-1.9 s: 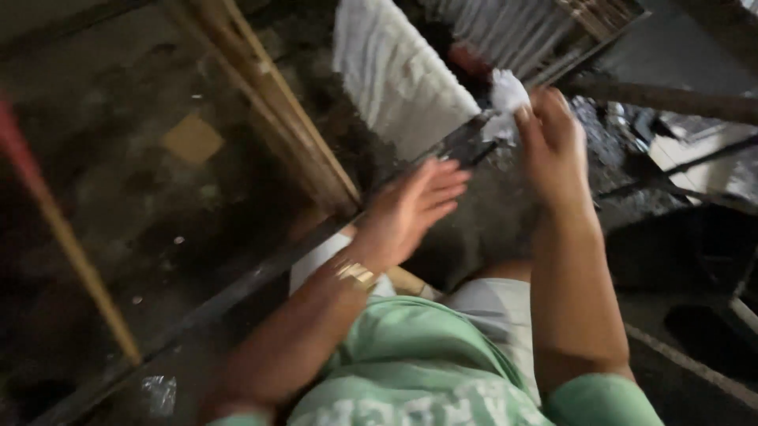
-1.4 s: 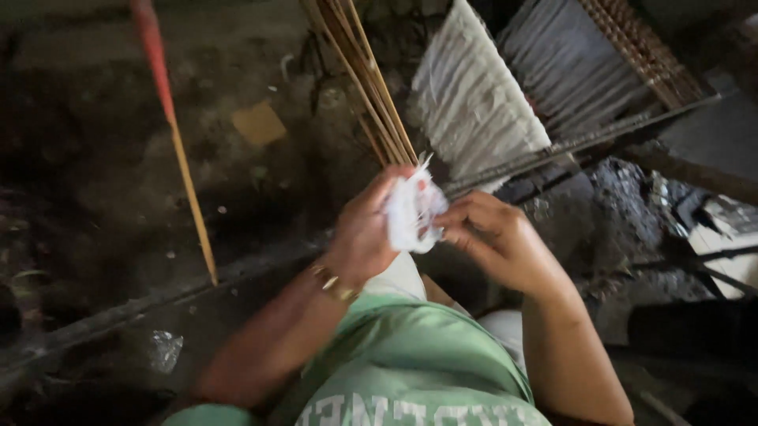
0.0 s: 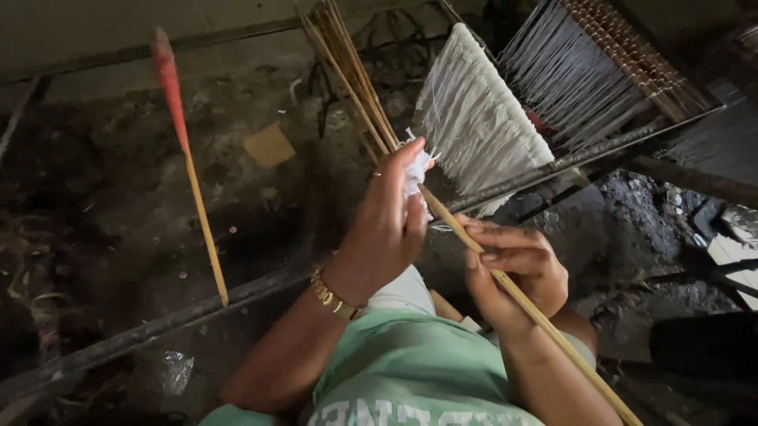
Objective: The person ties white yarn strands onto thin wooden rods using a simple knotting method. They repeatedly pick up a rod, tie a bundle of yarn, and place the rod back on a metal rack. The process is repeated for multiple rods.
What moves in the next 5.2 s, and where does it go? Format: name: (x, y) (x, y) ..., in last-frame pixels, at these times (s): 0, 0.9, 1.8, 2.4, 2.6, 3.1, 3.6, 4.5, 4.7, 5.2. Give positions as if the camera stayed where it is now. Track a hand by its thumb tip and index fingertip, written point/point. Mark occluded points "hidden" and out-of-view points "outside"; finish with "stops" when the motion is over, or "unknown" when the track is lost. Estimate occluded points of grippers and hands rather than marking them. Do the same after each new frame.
small bundle of white yarn loops: (416, 175) (487, 203) (615, 233) (477, 210) (409, 171) (577, 271) (543, 233) (540, 239) (536, 234) (530, 234)
pale pointed wooden rod: (533, 311) (613, 308) (746, 307) (619, 222) (488, 170) (517, 192) (528, 183) (506, 155) (504, 155) (510, 176)
left hand: (416, 193)/(423, 137) (471, 220)/(475, 164) (507, 228)/(509, 211) (420, 174)/(439, 159) (365, 143)/(378, 126) (500, 187)/(506, 200) (550, 216)/(551, 208) (526, 201)/(537, 188) (533, 215)/(537, 201) (538, 206)/(535, 189)
right hand: (458, 254)/(484, 262) (541, 228)/(557, 235) (720, 264)/(714, 251) (672, 246)/(682, 247) outside (586, 241)/(578, 220) (595, 193)/(578, 193) (568, 198)/(577, 201) (562, 197)/(577, 201) (579, 186)/(568, 188)

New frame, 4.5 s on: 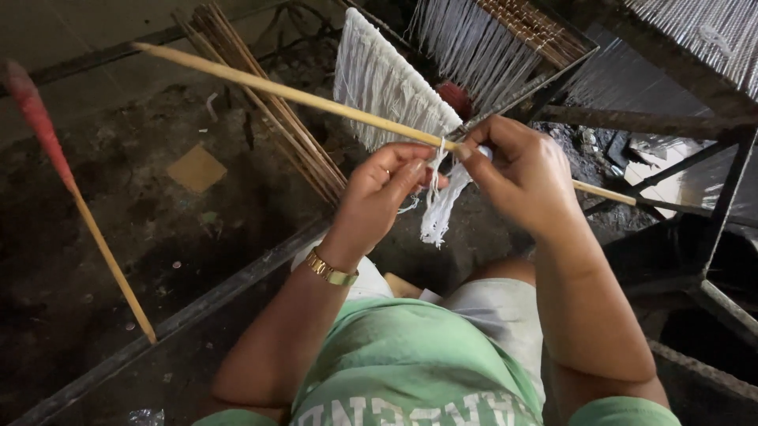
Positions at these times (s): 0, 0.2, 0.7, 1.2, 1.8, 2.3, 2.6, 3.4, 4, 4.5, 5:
small bundle of white yarn loops: (445, 199) (441, 195) (434, 196) (436, 190) (440, 180) (442, 175) (418, 172) (511, 72) (484, 152) (453, 145) (447, 151)
pale pointed wooden rod: (388, 125) (384, 126) (391, 145) (385, 121) (418, 125) (409, 96) (423, 101) outside (424, 62) (383, 57) (363, 49)
left hand: (425, 166)/(433, 152) (436, 178)/(437, 165) (436, 168)/(432, 153) (435, 161)/(441, 152) (411, 143)/(412, 117) (351, 93)/(377, 119) (304, 74)/(322, 95) (288, 112)/(314, 135) (417, 56)/(439, 57) (423, 89)/(437, 88) (443, 101)/(441, 98)
right hand: (459, 155)/(469, 156) (451, 155)/(468, 156) (458, 141)/(452, 145) (448, 164)/(462, 142) (463, 147)/(446, 121) (470, 119)/(444, 97) (454, 115)/(444, 106) outside (537, 88)/(530, 87) (495, 85)/(492, 84) (506, 92)/(478, 78)

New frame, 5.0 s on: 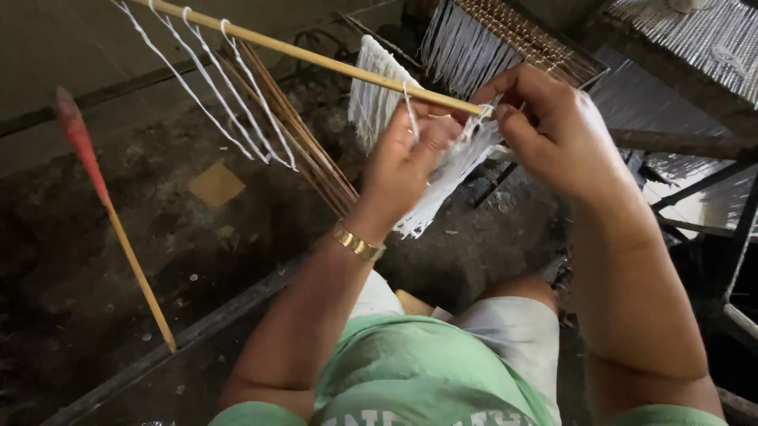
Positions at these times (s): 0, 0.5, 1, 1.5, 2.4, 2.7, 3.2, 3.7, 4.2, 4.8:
small bundle of white yarn loops: (452, 172) (446, 169) (446, 166) (448, 171) (451, 168) (443, 172) (468, 161) (486, 167) (489, 164) (489, 158)
pale pointed wooden rod: (373, 78) (354, 78) (354, 72) (349, 74) (316, 70) (344, 56) (352, 72) (342, 68) (321, 49) (371, 59)
left hand: (448, 125)/(447, 121) (423, 110)/(430, 105) (414, 120)/(422, 110) (431, 116)/(437, 125) (424, 114)/(433, 101) (441, 130)/(444, 128) (411, 120)/(418, 124) (392, 100)/(400, 104) (386, 84)/(396, 105) (291, 67)/(306, 59)
right hand: (509, 116)/(482, 104) (472, 114)/(474, 111) (474, 102)/(482, 103) (471, 120)/(485, 108) (468, 111)/(471, 117) (474, 108)/(478, 108) (473, 110)/(498, 111) (512, 125)/(516, 104) (503, 117)/(512, 101) (516, 108)/(527, 109)

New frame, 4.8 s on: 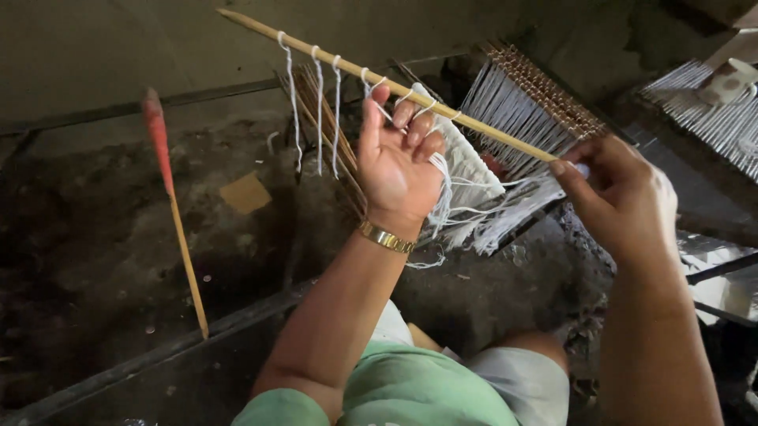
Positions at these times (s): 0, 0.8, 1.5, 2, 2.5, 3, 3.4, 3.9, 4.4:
small bundle of white yarn loops: (527, 207) (529, 201) (523, 221) (491, 204) (486, 206) (492, 197) (493, 200) (491, 199) (474, 214)
pale pointed wooden rod: (432, 105) (464, 111) (424, 103) (357, 90) (374, 78) (363, 76) (345, 73) (343, 71) (367, 65)
left hand: (370, 102)/(384, 98) (474, 146)/(476, 150) (521, 188)/(528, 182) (481, 155)/(492, 159) (510, 181)/(491, 160) (494, 160)/(493, 155) (453, 141)/(463, 143) (443, 136)/(452, 133) (367, 99)/(387, 98)
right hand: (558, 167)/(568, 168) (544, 153)/(531, 132) (551, 161)/(556, 166) (512, 157)/(527, 158) (537, 135)/(524, 143) (517, 155)/(522, 146) (536, 159)/(522, 150) (516, 154)/(509, 148) (522, 150)/(518, 146)

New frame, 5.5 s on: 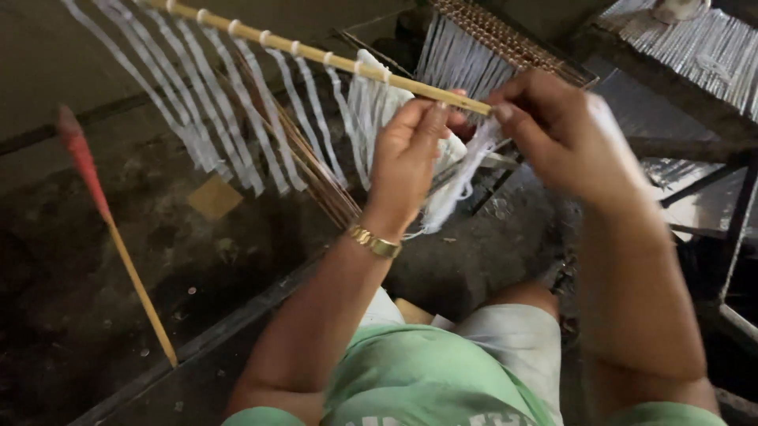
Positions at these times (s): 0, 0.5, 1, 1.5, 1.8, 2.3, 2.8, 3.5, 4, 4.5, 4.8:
small bundle of white yarn loops: (464, 175) (444, 186) (443, 184) (447, 180) (449, 182) (443, 186) (424, 201) stops
pale pointed wooden rod: (296, 49) (273, 54) (260, 63) (262, 60) (225, 78) (176, 68) (165, 66) (149, 36) outside outside outside
left hand: (443, 109)/(460, 99) (455, 137)/(445, 127) (457, 154)/(454, 143) (435, 138)/(432, 111) (372, 111)/(391, 111) (274, 100)/(300, 107) (330, 109)/(352, 113) (353, 114)/(369, 117) (363, 109)/(381, 138) (341, 149)/(349, 162) (356, 162)/(361, 167)
right hand: (502, 112)/(494, 109) (472, 119)/(467, 117) (466, 121)/(460, 117) (459, 129)/(458, 128) (506, 151)/(499, 149) (431, 152)/(426, 154) (414, 76)/(408, 72) (417, 118)/(395, 95) (489, 77)/(459, 50) outside outside

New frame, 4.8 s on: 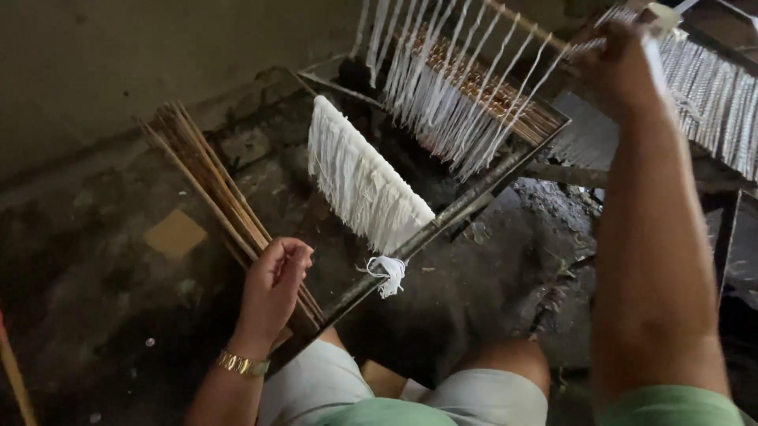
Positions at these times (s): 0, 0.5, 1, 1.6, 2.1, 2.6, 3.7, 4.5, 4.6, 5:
small bundle of white yarn loops: (387, 273) (387, 273) (387, 273) (387, 273) (388, 269) (393, 246) outside (296, 314) (302, 315) (341, 324)
pale pointed wooden rod: (491, 6) (449, 72) (450, 78) (454, 82) (461, 119) hidden hidden hidden hidden hidden
darker brown wooden rod: hidden hidden hidden hidden hidden hidden (223, 222) (507, 396) (511, 399) outside
left hand: (302, 252)/(310, 254) (324, 261)/(327, 269) (322, 261)/(326, 268) (321, 260)/(327, 268) (334, 275)/(337, 272) (368, 278)/(369, 244) outside (298, 305)/(292, 265) (303, 307)/(296, 266) (332, 328)/(323, 278)
right hand: (581, 56)/(574, 50) (501, 139)/(497, 129) (508, 150)/(500, 142) (493, 150)/(494, 142) (389, 258)/(400, 251) (422, 229)/(414, 230) (290, 287)/(284, 264) (400, 341)/(422, 332) (398, 338)/(420, 332) (382, 341)/(403, 348)

